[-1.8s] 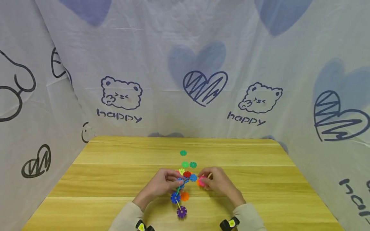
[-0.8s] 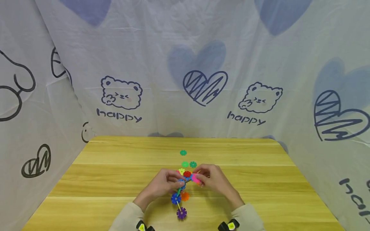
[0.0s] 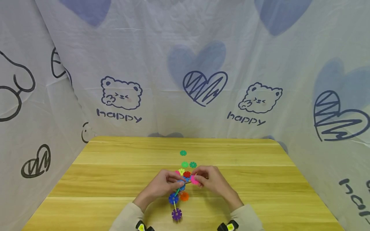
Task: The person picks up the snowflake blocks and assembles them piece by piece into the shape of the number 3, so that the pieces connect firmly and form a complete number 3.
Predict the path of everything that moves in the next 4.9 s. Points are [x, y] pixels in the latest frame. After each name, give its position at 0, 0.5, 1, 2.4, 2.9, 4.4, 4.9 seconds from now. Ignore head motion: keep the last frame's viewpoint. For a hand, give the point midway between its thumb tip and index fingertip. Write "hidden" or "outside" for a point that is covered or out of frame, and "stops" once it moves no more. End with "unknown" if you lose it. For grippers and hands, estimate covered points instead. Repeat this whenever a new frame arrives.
pink snowflake block: [195, 180] [195, 180] [193, 182] [186, 176] stops
orange snowflake block: hidden hidden hidden [200, 184] [202, 184] [195, 176] [193, 177]
right hand: [192, 173] [191, 173] [189, 175] [196, 176] [197, 182] [193, 173] [192, 174]

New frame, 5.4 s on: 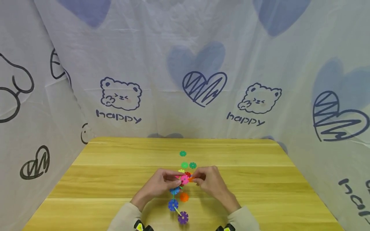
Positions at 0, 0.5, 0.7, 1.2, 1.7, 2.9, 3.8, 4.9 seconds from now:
pink snowflake block: [184, 180] [184, 180] [185, 179] [180, 178] [180, 179] [182, 184] [182, 186] [174, 182]
dark blue snowflake block: hidden hidden hidden [210, 184] [212, 183] [196, 183] [194, 185] [187, 181]
right hand: [191, 177] [189, 177] [189, 176] [198, 170] [207, 180] [192, 176] [189, 177] [186, 173]

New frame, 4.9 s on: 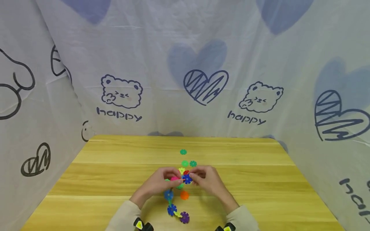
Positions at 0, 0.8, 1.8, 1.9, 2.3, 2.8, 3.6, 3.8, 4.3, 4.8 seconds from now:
multicolored snowflake block assembly: [169, 196] [166, 202] [167, 202] [167, 202] [170, 203] [171, 204] [171, 205] [173, 205] [169, 202] [168, 201]
pink snowflake block: [175, 180] [166, 188] [166, 188] [167, 188] [169, 189] [171, 190] [171, 191] [173, 190] [168, 188] [168, 187]
dark blue snowflake block: [187, 179] [176, 176] [177, 177] [177, 177] [180, 178] [180, 179] [182, 181] [182, 179] [178, 177] [177, 176]
orange snowflake block: [184, 195] [184, 195] [189, 188] [190, 185] [189, 178] [187, 178] [188, 181] [188, 179] [185, 177] [184, 177]
left hand: [181, 177] [175, 173] [176, 174] [176, 174] [178, 174] [180, 175] [181, 175] [181, 174] [177, 173] [177, 172]
right hand: [187, 172] [184, 190] [188, 183] [188, 180] [188, 175] [186, 176] [187, 177] [186, 176] [196, 170] [191, 173]

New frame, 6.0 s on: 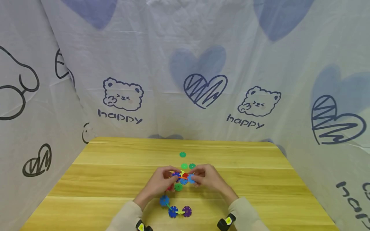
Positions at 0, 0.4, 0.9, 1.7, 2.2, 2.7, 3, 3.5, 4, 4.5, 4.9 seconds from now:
multicolored snowflake block assembly: [165, 200] [166, 200] [166, 199] [168, 199] [166, 190] [161, 185] [160, 184] [163, 184] stops
pink snowflake block: [170, 188] [172, 187] [173, 185] [173, 185] [170, 174] [162, 173] [160, 175] [163, 178] [166, 179] stops
dark blue snowflake block: [176, 176] [177, 176] [178, 174] [178, 174] [181, 170] [174, 174] [172, 178] [175, 185] [177, 187] [177, 189] [178, 190]
orange snowflake block: [183, 178] [184, 177] [185, 176] [185, 175] [182, 177] [178, 180] [175, 185] [176, 192] [178, 195] [177, 198] [177, 199]
light blue snowflake block: [192, 178] [191, 178] [191, 176] [190, 175] [193, 174] [183, 184] [177, 191] [176, 199] [178, 202] [177, 205] [177, 207]
left hand: [179, 172] [180, 171] [180, 170] [180, 169] [178, 169] [173, 169] [171, 175] [174, 182] [175, 184] stops
right hand: [189, 173] [188, 172] [187, 170] [187, 169] [191, 169] [182, 179] [184, 176] [184, 173] [188, 175] [186, 175] [182, 180]

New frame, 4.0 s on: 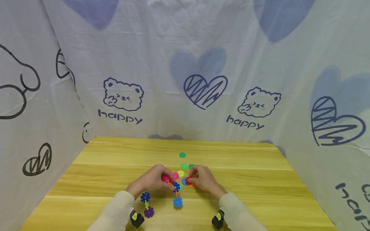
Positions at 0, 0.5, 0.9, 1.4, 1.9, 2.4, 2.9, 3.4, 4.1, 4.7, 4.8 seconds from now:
light blue snowflake block: [177, 203] [176, 206] [176, 207] [177, 208] [178, 209] [177, 208] [176, 210] [172, 208] [178, 202] [173, 207] [173, 206]
red snowflake block: [188, 181] [186, 179] [183, 182] [183, 184] [183, 184] [184, 185] [184, 188] [179, 186] [179, 184] stops
left hand: [174, 185] [175, 185] [176, 186] [176, 188] [177, 190] [178, 189] [179, 191] [174, 190] [176, 185] [180, 183] [181, 184]
right hand: [188, 175] [185, 175] [181, 181] [180, 184] [181, 182] [181, 182] [182, 185] [184, 175] [189, 178] [184, 180] [185, 181]

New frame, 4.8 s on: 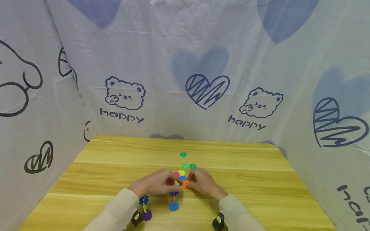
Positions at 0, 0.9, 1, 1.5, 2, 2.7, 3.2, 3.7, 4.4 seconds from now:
multicolored snowflake block assembly: [169, 189] [169, 190] [169, 190] [170, 191] [171, 191] [162, 192] stops
dark blue snowflake block: [174, 192] [173, 195] [174, 195] [174, 195] [173, 194] [164, 191] stops
orange snowflake block: [174, 199] [173, 200] [174, 201] [174, 200] [173, 199] [165, 198] [165, 199] stops
light blue snowflake block: [174, 206] [173, 208] [174, 208] [174, 207] [173, 205] [166, 205] [165, 206] [166, 208] [162, 208]
orange snowflake block: [186, 184] [187, 180] [186, 181] [184, 183] [182, 183] [172, 180] [173, 180] [173, 181] [173, 183]
green snowflake block: [180, 188] [180, 188] [180, 188] [180, 188] [180, 188] [180, 188] [178, 187] [179, 187] [181, 179]
left hand: [182, 183] [179, 188] [179, 188] [179, 187] [178, 186] [173, 178] [175, 177] [175, 179] [171, 180]
right hand: [186, 180] [185, 174] [184, 175] [182, 178] [181, 178] [177, 181] [178, 185] [178, 184] [180, 175]

